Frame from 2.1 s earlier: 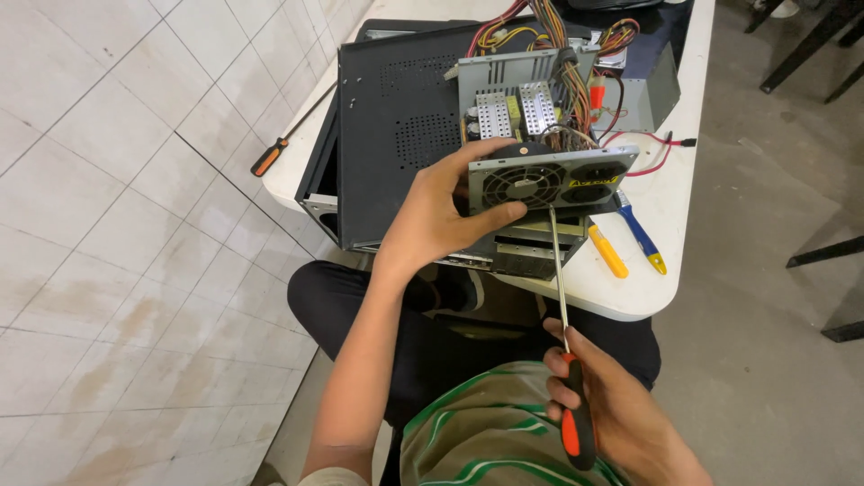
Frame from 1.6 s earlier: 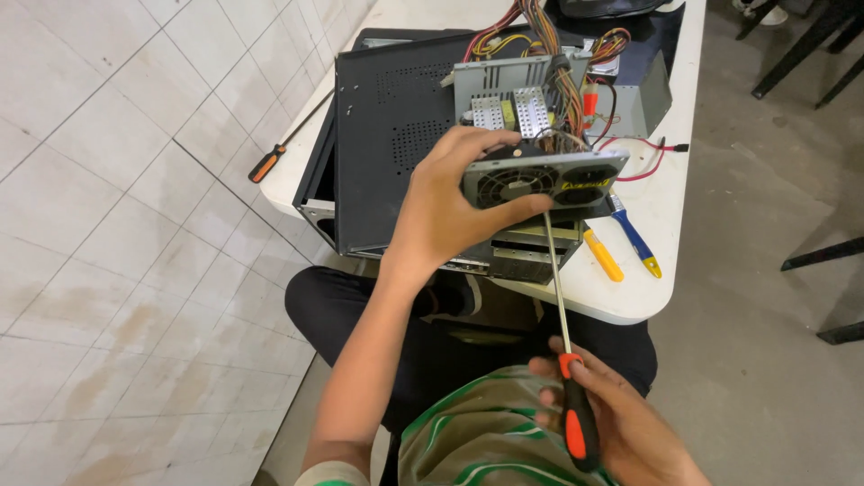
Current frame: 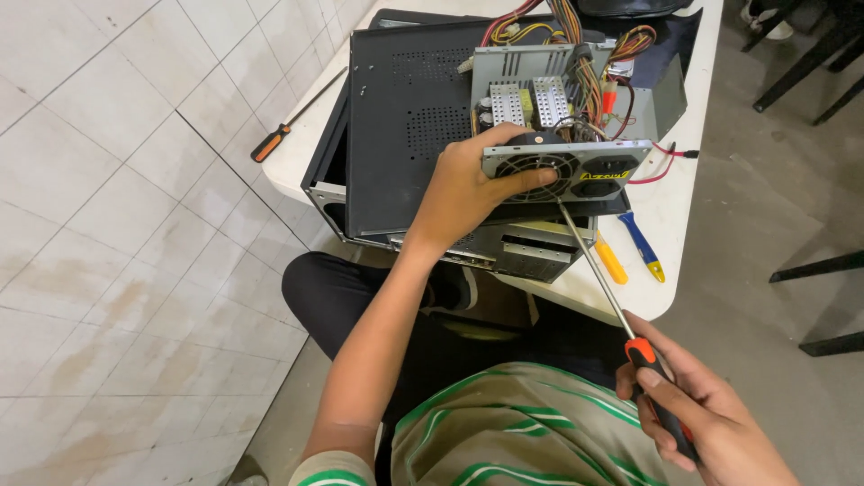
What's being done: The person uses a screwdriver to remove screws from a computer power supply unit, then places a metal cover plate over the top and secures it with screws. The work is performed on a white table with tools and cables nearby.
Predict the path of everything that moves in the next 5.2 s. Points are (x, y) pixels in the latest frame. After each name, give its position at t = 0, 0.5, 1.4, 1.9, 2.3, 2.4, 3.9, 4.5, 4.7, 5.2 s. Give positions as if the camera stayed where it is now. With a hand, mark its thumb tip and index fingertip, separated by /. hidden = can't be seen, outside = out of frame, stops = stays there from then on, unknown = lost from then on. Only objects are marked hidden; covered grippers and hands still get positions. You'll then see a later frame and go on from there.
large red and black screwdriver: (639, 351) (637, 352) (625, 349) (605, 361) (602, 360) (605, 352) (601, 355) stops
left hand: (551, 181)/(544, 148) (552, 181)/(544, 151) (553, 186)/(544, 152) (553, 191)/(544, 159) (553, 193)/(542, 159) (551, 192)/(541, 159) (546, 188)/(538, 158) (540, 188)/(530, 161) stops
right hand: (644, 378)/(628, 316) (641, 377)/(627, 319) (649, 360)/(607, 342) (626, 360)/(586, 368) (605, 376)/(577, 369) (616, 364)/(589, 360) (631, 365)/(597, 364) (629, 368)/(589, 359) (615, 364)/(576, 355) (620, 359)/(585, 364)

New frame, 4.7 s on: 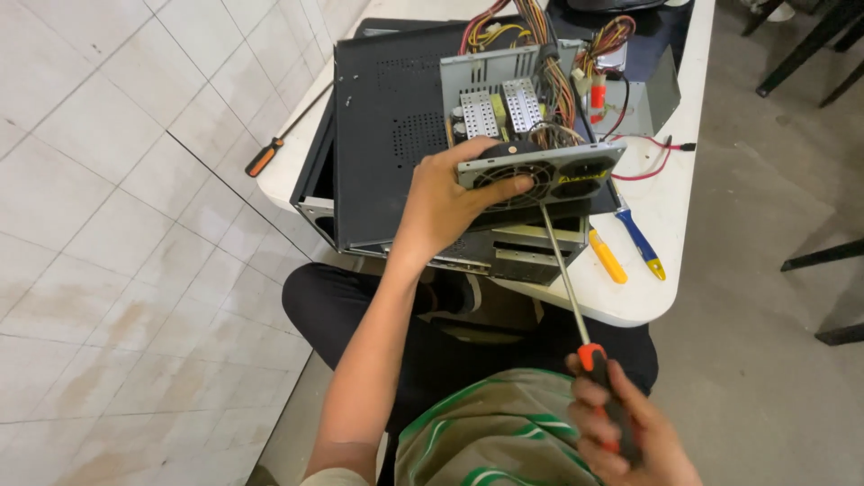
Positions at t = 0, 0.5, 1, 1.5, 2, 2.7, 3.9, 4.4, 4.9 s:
large red and black screwdriver: (591, 356) (596, 356) (599, 352) (603, 352) (597, 348) (600, 351) (674, 207) (666, 249) (604, 216)
power supply unit: (525, 131) (531, 133) (530, 133) (533, 136) (530, 133) (532, 133) (545, 132) (538, 129) (527, 127)
left hand: (527, 188)/(516, 162) (533, 188)/(520, 168) (531, 189)/(519, 169) (532, 189)/(520, 169) (535, 185)/(521, 168) (534, 189)/(523, 171) (503, 157)/(503, 143) (482, 135)/(497, 134) (492, 139)/(503, 140)
right hand: (616, 365)/(576, 357) (621, 360)/(585, 366) (627, 357)/(585, 364) (626, 355)/(590, 363) (619, 349)/(608, 364) (624, 352)/(615, 371) (684, 222)/(690, 214) (670, 262)/(681, 253) (610, 233)/(622, 219)

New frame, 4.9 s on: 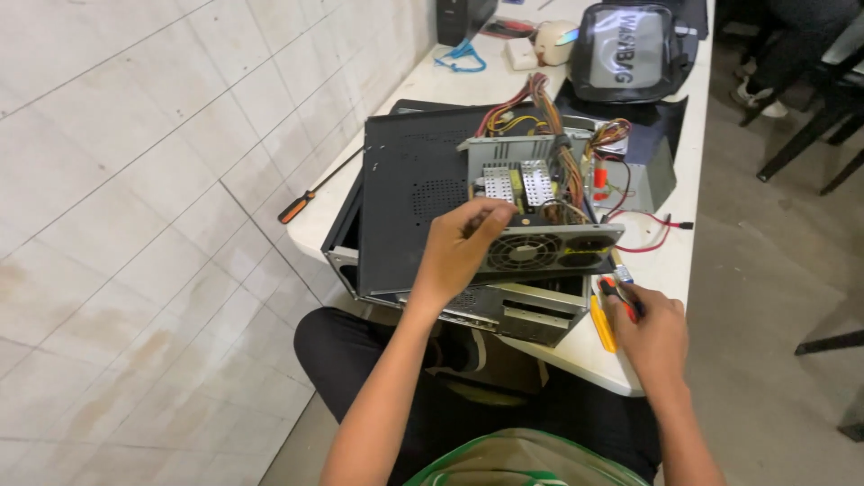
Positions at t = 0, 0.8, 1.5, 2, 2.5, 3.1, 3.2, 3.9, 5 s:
large red and black screwdriver: (609, 285) (603, 303) stops
power supply unit: (537, 205) (506, 225) (549, 214) (542, 210) (543, 215) (519, 227) (519, 227) (521, 223) (545, 228)
grey metal cover: (640, 178) (640, 178) (647, 176) (725, 80) (583, 101) (513, 146) (470, 153) (497, 141) (556, 154)
left hand: (506, 212)/(516, 212) (489, 234)/(503, 240) (507, 224)/(510, 231) (508, 217)/(515, 229) (481, 203)/(491, 202) (500, 230)/(426, 148) (501, 228)/(419, 153) (456, 205)/(429, 148) (488, 214)/(471, 150)

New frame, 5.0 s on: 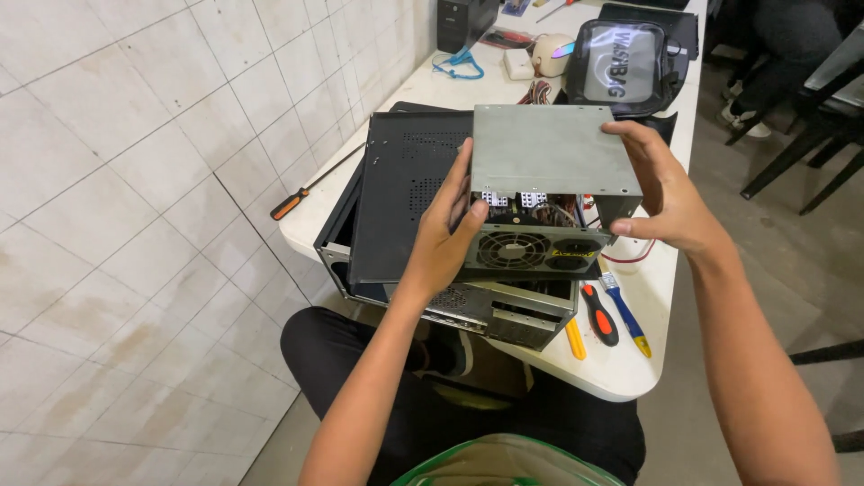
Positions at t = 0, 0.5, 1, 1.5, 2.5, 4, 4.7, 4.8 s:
grey metal cover: (551, 153) (547, 157) (543, 167) (541, 169) (545, 176) (542, 183) stops
left hand: (483, 207)/(469, 145) (487, 210)/(482, 151) (486, 206)/(485, 157) (481, 210)/(485, 158) (488, 216)/(489, 173) (487, 198)/(479, 167) (515, 205)/(490, 161) (515, 206)/(491, 163)
right hand: (614, 232)/(609, 130) (605, 234)/(601, 143) (609, 231)/(600, 146) (603, 229)/(595, 151) (610, 230)/(612, 181) (617, 240)/(591, 168) stops

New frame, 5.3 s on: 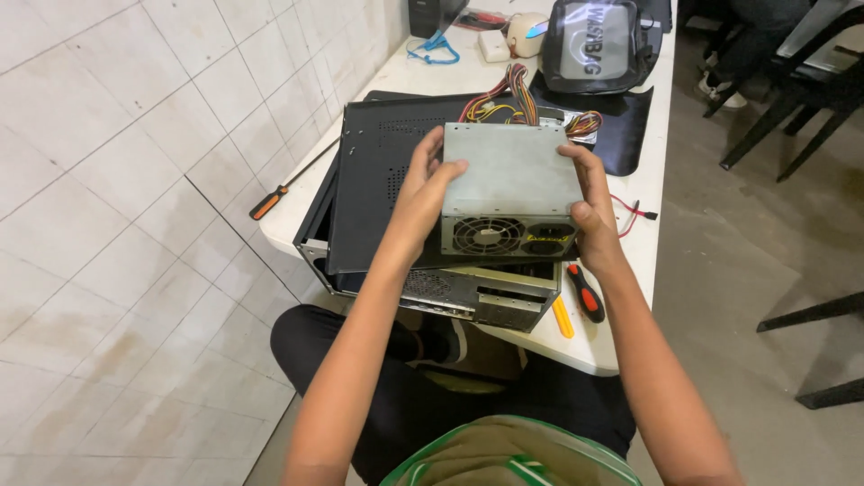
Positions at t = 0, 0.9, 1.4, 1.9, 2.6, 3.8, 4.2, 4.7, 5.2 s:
power supply unit: (509, 216) (497, 214) (509, 216) (502, 218) (502, 219) (496, 219) (494, 224) stops
grey metal cover: (509, 170) (501, 171) (510, 169) (505, 173) (504, 172) (498, 165) (495, 160) (493, 164) (490, 164)
left hand: (465, 157)/(441, 129) (454, 158)/(442, 121) (479, 229)/(446, 110) (479, 245)/(442, 109) (480, 240)/(477, 167) (499, 230)/(430, 147) (500, 229)/(431, 140) (486, 230)/(445, 132) (474, 253)/(432, 121)
right hand: (578, 210)/(560, 146) (546, 228)/(554, 152) (563, 225)/(556, 148) (564, 230)/(549, 149) (562, 222)/(550, 163) (550, 201)/(557, 151) (549, 198)/(562, 147) (545, 199)/(555, 147) (539, 210)/(562, 144)

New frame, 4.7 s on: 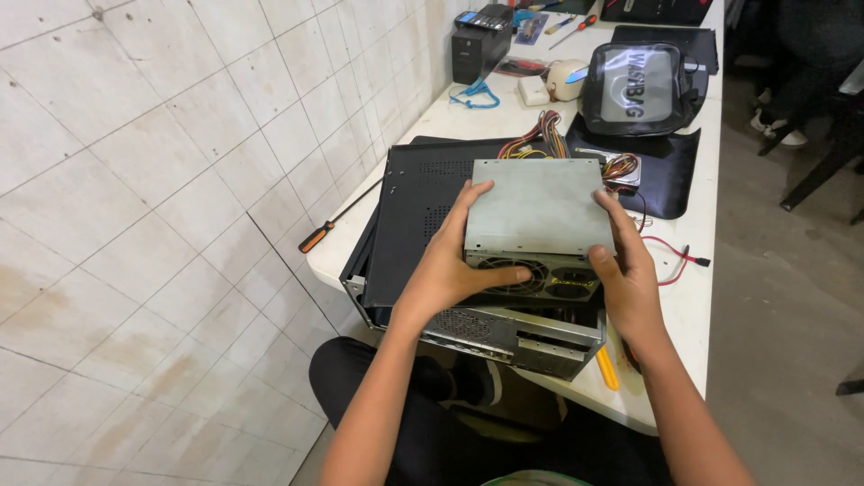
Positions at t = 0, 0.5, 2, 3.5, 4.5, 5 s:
power supply unit: (535, 270) (533, 266) (538, 266) (554, 286) stops
grey metal cover: (537, 208) (534, 209) (540, 215) (500, 158) (550, 173) (520, 197)
left hand: (530, 273)/(491, 177) (518, 297)/(477, 166) (505, 286)/(492, 168) (356, 195)/(415, 178) (448, 201)/(455, 182) (470, 214)/(488, 199)
right hand: (592, 244)/(601, 191) (586, 256)/(609, 189) (559, 240)/(588, 189) (598, 314)/(594, 91) (617, 256)/(546, 127) (630, 262)/(521, 125)

